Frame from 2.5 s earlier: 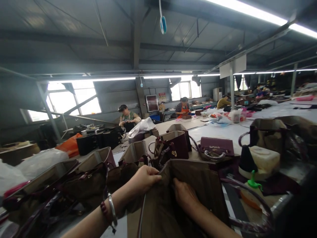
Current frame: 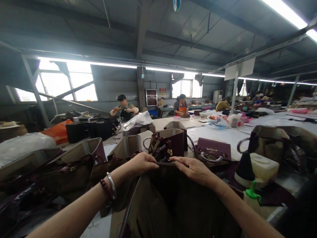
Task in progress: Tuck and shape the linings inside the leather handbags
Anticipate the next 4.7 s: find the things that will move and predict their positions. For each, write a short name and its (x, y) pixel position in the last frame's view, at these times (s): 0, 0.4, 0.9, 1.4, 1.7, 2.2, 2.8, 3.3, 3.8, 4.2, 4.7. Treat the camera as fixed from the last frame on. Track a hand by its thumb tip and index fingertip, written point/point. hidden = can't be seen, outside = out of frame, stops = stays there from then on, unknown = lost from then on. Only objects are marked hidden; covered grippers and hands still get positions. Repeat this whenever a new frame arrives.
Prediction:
burgundy leather handbag with olive-brown lining: (176, 205) (168, 198) (164, 200) (161, 219) (158, 221) (162, 214) (166, 214) outside outside outside outside
left hand: (159, 168)/(157, 170) (157, 164)/(155, 166) (149, 169)/(150, 173) (149, 171)/(148, 181) (147, 183)/(152, 182) (152, 176)/(157, 170) (149, 179)/(151, 181) outside outside outside outside
right hand: (177, 163)/(171, 161) (174, 160)/(174, 164) (171, 161)/(172, 166) (154, 172)/(154, 171) (151, 171)/(154, 171) (166, 169)/(165, 169) (162, 175)/(165, 181) (148, 237)/outside outside outside outside

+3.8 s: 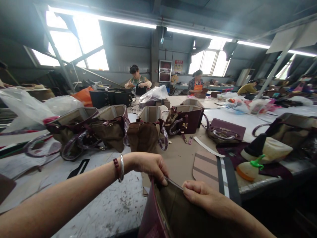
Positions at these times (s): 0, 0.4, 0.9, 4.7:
burgundy leather handbag with olive-brown lining: (178, 217) (180, 228) (173, 223) (150, 208)
left hand: (167, 186)/(168, 188) (164, 193)/(163, 196) (163, 193)/(162, 194) (144, 179)/(144, 164)
right hand: (184, 190)/(187, 201) (182, 190)/(177, 196) (167, 188)/(170, 197) (171, 177)/(170, 177)

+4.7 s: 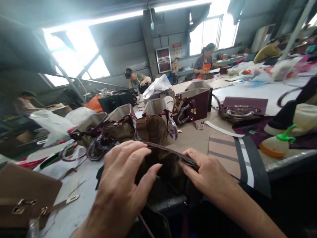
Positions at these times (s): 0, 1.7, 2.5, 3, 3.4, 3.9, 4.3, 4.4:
burgundy leather handbag with olive-brown lining: (163, 192) (173, 167) (169, 158) (178, 160) (181, 161) (178, 161) (173, 160) (173, 162)
right hand: (182, 163)/(182, 163) (189, 164)/(187, 160) (191, 142)/(190, 145) (201, 148)/(199, 150) (205, 149)/(203, 155) (204, 147)/(198, 152) stops

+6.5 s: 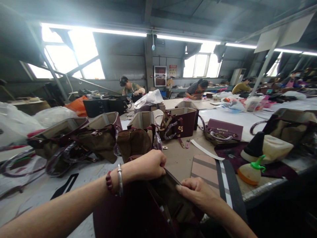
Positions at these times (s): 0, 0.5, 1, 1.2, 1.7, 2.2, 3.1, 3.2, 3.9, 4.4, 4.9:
burgundy leather handbag with olive-brown lining: (149, 209) (145, 208) (143, 206) (142, 205) (143, 205) (138, 211) (132, 219) (133, 217) (135, 200) (136, 201) (125, 212)
left hand: (161, 172)/(159, 174) (158, 173)/(156, 173) (150, 165)/(149, 170) (150, 165)/(150, 169) (151, 165)/(152, 169) (150, 170)/(152, 170) (134, 170)/(132, 175) (135, 170)/(132, 174) (141, 169)/(138, 173) (138, 166)/(136, 171) (132, 169)/(135, 173)
right hand: (175, 187)/(187, 200) (167, 179)/(174, 190) (167, 180)/(168, 192) (166, 182)/(168, 193) (166, 181)/(170, 193) (161, 177)/(163, 184) (151, 177)/(152, 185) (151, 177)/(153, 185) (155, 184)/(150, 189) (149, 180)/(153, 189) (138, 176)/(137, 179)

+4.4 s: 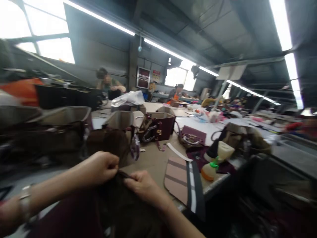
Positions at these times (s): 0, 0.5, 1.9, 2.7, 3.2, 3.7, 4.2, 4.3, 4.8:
burgundy leather handbag with olive-brown lining: (106, 210) (91, 226) (81, 231) (51, 216) (44, 204) (46, 199) (49, 194) (51, 193) (59, 192)
left hand: (112, 171)/(109, 176) (106, 174)/(108, 178) (32, 215)/(33, 188) (37, 190)/(45, 180) (27, 186)/(35, 177) (20, 181)/(40, 176) (21, 172)/(40, 177) (24, 170)/(38, 176) (33, 166)/(37, 176)
right hand: (124, 184)/(127, 194) (113, 181)/(110, 185) (117, 183)/(121, 174) (60, 180)/(50, 186) (52, 172)/(36, 176) (51, 168)/(58, 171) (50, 166)/(56, 169) (56, 165)/(59, 168) (64, 157)/(69, 161)

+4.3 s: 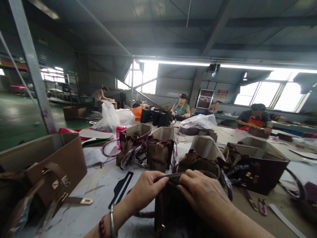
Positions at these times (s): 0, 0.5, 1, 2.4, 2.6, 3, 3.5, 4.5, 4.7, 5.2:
burgundy leather handbag with olive-brown lining: (183, 212) (188, 215) (188, 216) (202, 225) (202, 224) (204, 222) (208, 228) (209, 234) (206, 230) (199, 217)
left hand: (169, 179)/(170, 187) (173, 179)/(170, 186) (174, 179)/(170, 187) (185, 188)/(184, 197) (186, 189)/(186, 198) (188, 192)/(190, 200) (199, 188)/(195, 195) (194, 196)/(190, 206) (191, 192)/(187, 200) (187, 186)/(185, 194)
right hand: (182, 184)/(183, 187) (186, 179)/(187, 184) (186, 177)/(188, 181) (204, 183)/(203, 188) (202, 182)/(202, 186) (203, 182)/(203, 187) (209, 189)/(211, 192) (214, 188)/(212, 191) (210, 184)/(208, 186) (203, 174)/(196, 169)

